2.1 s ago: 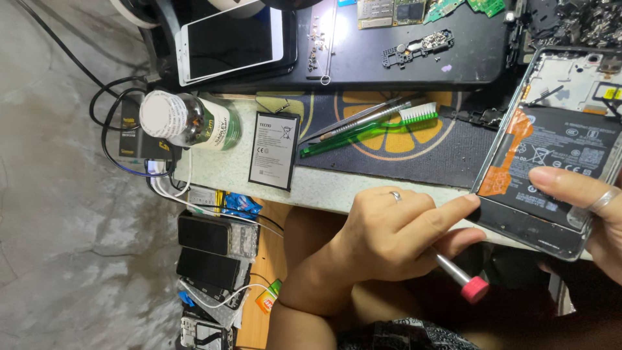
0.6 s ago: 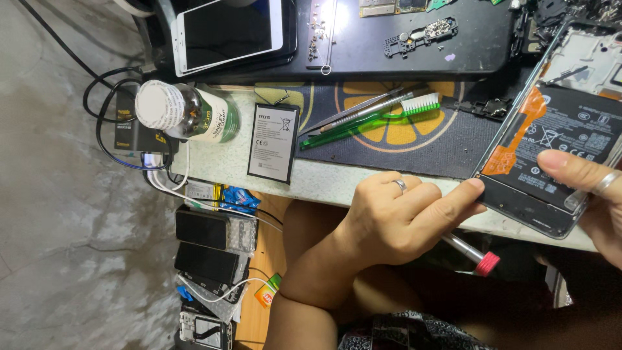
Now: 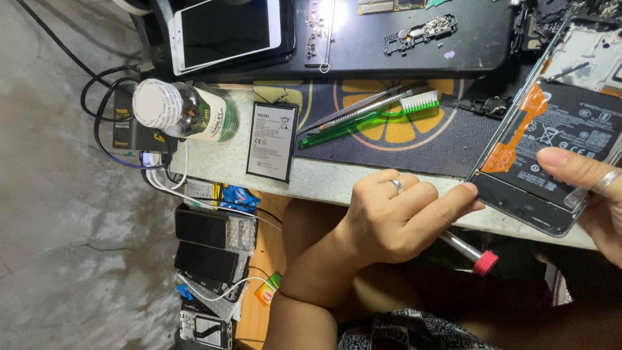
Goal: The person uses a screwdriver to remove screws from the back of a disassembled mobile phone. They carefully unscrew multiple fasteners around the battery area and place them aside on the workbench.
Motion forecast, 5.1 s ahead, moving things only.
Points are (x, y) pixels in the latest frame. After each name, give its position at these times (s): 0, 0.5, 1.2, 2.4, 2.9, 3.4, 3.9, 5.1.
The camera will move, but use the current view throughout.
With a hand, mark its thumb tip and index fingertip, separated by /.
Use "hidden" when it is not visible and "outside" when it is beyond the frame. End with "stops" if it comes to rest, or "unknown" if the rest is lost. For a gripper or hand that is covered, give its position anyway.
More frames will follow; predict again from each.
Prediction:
opened phone with exposed battery: (552, 129) (528, 195) (520, 169) stops
screwdriver with pink cap: (465, 249) (432, 241) (434, 220) (570, 235) (503, 208) (503, 208) (499, 209) (485, 216)
metal craft knife: (365, 110) (365, 110) (365, 110) (365, 110) (378, 107) (376, 109) (367, 103) (375, 205)
left hand: (477, 202)/(472, 184) (425, 207)/(436, 199) (422, 197)/(434, 184) (349, 114)/(357, 89) (353, 111)/(365, 100) (356, 121)/(366, 109) (367, 106)/(361, 107) (390, 198)/(377, 196)
right hand: (541, 161)/(534, 139) (530, 226)/(498, 220) (543, 194)/(483, 234) (560, 224)/(548, 191) (503, 218)/(485, 169) (504, 217)/(489, 172) (504, 215)/(485, 173) (528, 211)/(485, 166)

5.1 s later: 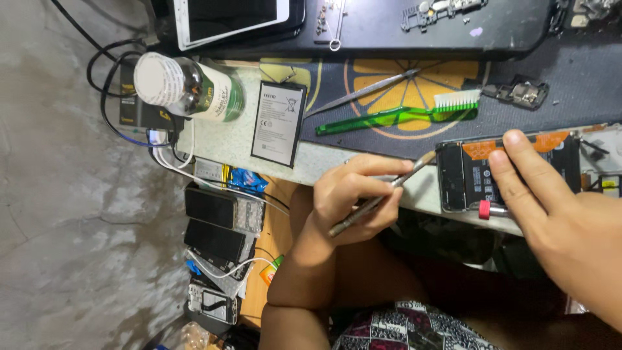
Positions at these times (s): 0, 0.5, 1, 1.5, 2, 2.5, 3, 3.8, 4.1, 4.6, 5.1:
screwdriver with pink cap: (501, 211) (497, 214) (498, 214) (497, 213) (495, 213) (496, 214) (496, 213) (491, 213) (500, 213) (529, 203) (477, 263)
metal craft knife: (382, 194) (390, 197) (391, 197) (384, 195) (396, 192) (400, 189) (400, 185) (413, 186) (426, 207) (338, 174) (362, 103)
left hand: (399, 188)/(385, 185) (400, 199)/(390, 198) (400, 202)/(392, 201) (398, 199)/(386, 196) (408, 201)/(400, 194) (411, 199)/(400, 191) (411, 197)/(403, 186) (422, 196)/(417, 189) (434, 217)/(429, 212) (352, 162)/(337, 161) (356, 115)/(342, 106)
right hand: (548, 208)/(505, 158) (541, 211)/(503, 159) (543, 211)/(501, 159) (543, 209)/(500, 160) (541, 211)/(499, 159) (540, 210)/(501, 158) (540, 210)/(503, 157) (534, 212)/(501, 157) (507, 215)/(499, 160) (530, 223)/(528, 185) (501, 277)/(504, 258)

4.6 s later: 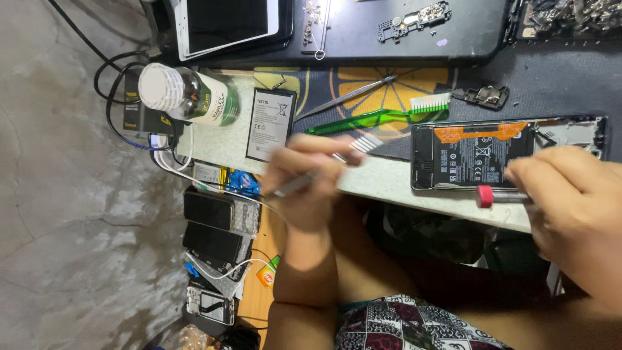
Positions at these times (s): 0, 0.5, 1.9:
opened phone with exposed battery: (508, 154) (508, 154) (478, 147)
screwdriver with pink cap: (507, 196) (465, 258) (519, 170)
metal craft knife: (326, 168) (350, 105) (356, 101)
left hand: (339, 158)/(325, 157) (345, 116)/(332, 109) (440, 176)/(440, 137)
right hand: (509, 216)/(505, 179) (487, 270)/(490, 252) (516, 168)/(503, 141)

